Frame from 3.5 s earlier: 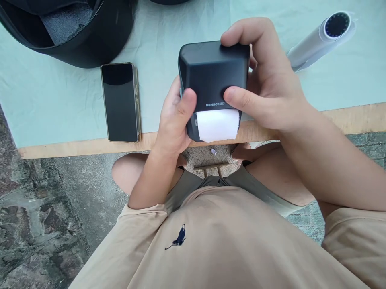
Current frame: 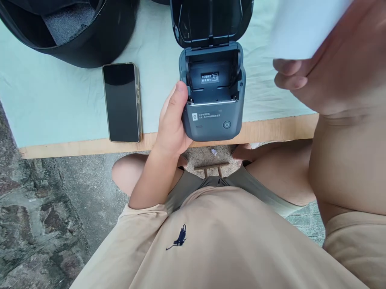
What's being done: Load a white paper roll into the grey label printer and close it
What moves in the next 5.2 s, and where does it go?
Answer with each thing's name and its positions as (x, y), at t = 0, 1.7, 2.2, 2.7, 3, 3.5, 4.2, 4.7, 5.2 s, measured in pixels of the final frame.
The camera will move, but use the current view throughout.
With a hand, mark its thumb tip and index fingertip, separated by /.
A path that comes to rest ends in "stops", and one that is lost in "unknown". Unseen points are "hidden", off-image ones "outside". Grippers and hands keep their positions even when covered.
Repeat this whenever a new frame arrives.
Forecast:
grey label printer: (212, 87) (214, 88) (214, 86) (215, 89) (214, 87) (214, 86) (215, 87) (212, 85) (204, 83)
white paper roll with narrow core: (308, 26) (255, 49) stops
white paper roll with wide black core: hidden hidden hidden hidden (228, 63) (222, 79) (212, 85) (207, 86) (206, 85)
left hand: (173, 75)/(211, 69) (176, 74)/(212, 70) (170, 72)/(210, 73) (183, 77)/(210, 68) (191, 83)/(207, 72) (190, 88)/(206, 72) (191, 84)/(208, 72) (201, 108)/(203, 78) (202, 108)/(198, 76)

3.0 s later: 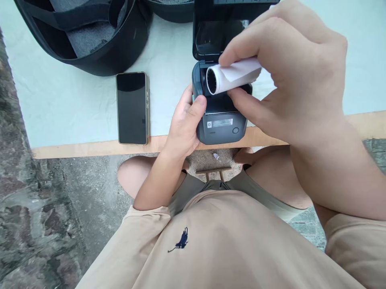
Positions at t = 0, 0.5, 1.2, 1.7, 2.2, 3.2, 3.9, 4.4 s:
grey label printer: (221, 95) (221, 94) (221, 95) (219, 94) (212, 91) (220, 95) (217, 96) (219, 101)
white paper roll with wide black core: (234, 75) (229, 88) (219, 93) (214, 94) (213, 93) (221, 101) hidden hidden
left hand: (200, 91)/(213, 82) (200, 96)/(213, 81) (200, 93)/(215, 82) (209, 113)/(210, 87) (209, 114)/(206, 85) (214, 121)/(209, 84) (206, 112)/(205, 82) (201, 104)/(212, 90)
right hand: (245, 87)/(224, 69) (237, 96)/(218, 82) (238, 91)/(228, 93) (222, 116)/(220, 114) (229, 109)/(241, 51) unknown

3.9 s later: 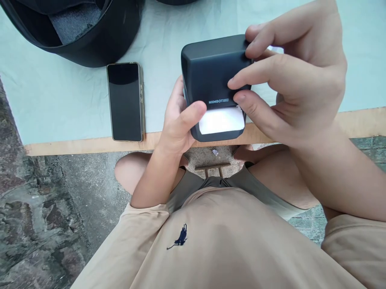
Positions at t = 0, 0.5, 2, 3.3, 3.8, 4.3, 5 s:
white paper roll with wide black core: hidden hidden (226, 84) hidden (323, 23) (330, 21) (330, 21)
left hand: (203, 106)/(203, 72) (198, 96)/(210, 81) (192, 74)/(222, 63) (190, 73)/(215, 57) (189, 72)/(218, 54) (182, 80)/(217, 69) (181, 79)/(203, 58)
right hand: (243, 103)/(231, 87) (233, 118)/(230, 57) unknown

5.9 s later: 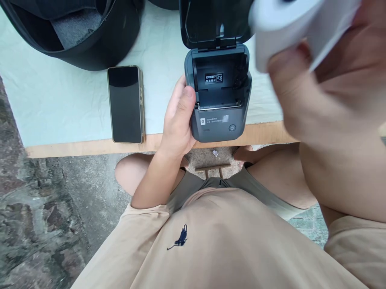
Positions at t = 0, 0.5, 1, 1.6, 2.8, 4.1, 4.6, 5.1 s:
white paper roll with narrow core: (260, 57) (236, 79) (217, 86) (213, 89) (219, 94) hidden hidden (224, 88)
left hand: (186, 84)/(207, 63) (201, 93)/(212, 64) (190, 92)/(208, 76) (207, 111)/(198, 75) (217, 118)/(205, 78) (175, 80)/(211, 77) (178, 79)/(205, 74) (196, 86)/(216, 80)

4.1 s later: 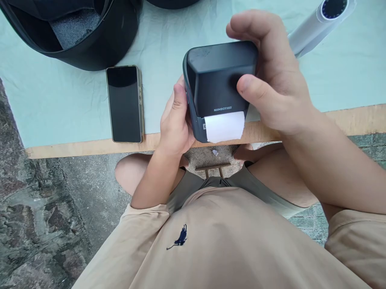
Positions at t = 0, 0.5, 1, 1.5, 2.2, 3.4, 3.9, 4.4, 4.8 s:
grey label printer: (220, 91) (217, 90) (220, 89) (219, 90) (214, 87) (213, 86) (213, 85) (214, 89) (217, 88)
white paper roll with narrow core: hidden hidden (222, 86) (219, 87) hidden (257, 64) stops
left hand: (173, 78)/(208, 75) (176, 77)/(203, 72) (193, 84)/(213, 78) (192, 82)/(215, 65) (172, 87)/(207, 72) (171, 77)/(210, 72) (170, 79)/(209, 73) (188, 81)/(209, 76) (198, 94)/(209, 67)
right hand: (238, 86)/(228, 25) (229, 125)/(222, 16) outside (228, 88)/(221, 76) unknown

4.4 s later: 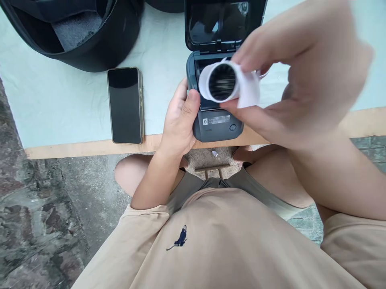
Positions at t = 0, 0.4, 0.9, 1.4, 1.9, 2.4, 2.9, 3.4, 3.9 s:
grey label printer: (217, 92) (220, 91) (219, 90) (215, 89) (215, 89) (219, 87) (218, 93) (219, 100) (218, 96)
white paper roll with wide black core: hidden hidden (215, 89) (214, 93) (219, 94) (223, 94) hidden hidden hidden
left hand: (192, 84)/(212, 79) (201, 97)/(212, 71) (194, 83)/(214, 77) (212, 105)/(206, 80) (215, 115)/(204, 78) (219, 117)/(207, 79) (199, 106)/(205, 78) (204, 107)/(212, 79) (182, 85)/(210, 71)
right hand: (240, 87)/(244, 56) (238, 78)/(229, 74) (227, 101)/(222, 100) (228, 111)/(228, 92) (249, 87)/(255, 34) (257, 72)/(241, 41) (242, 108)/(233, 81) (233, 124)/(228, 73) (235, 117)/(229, 64)

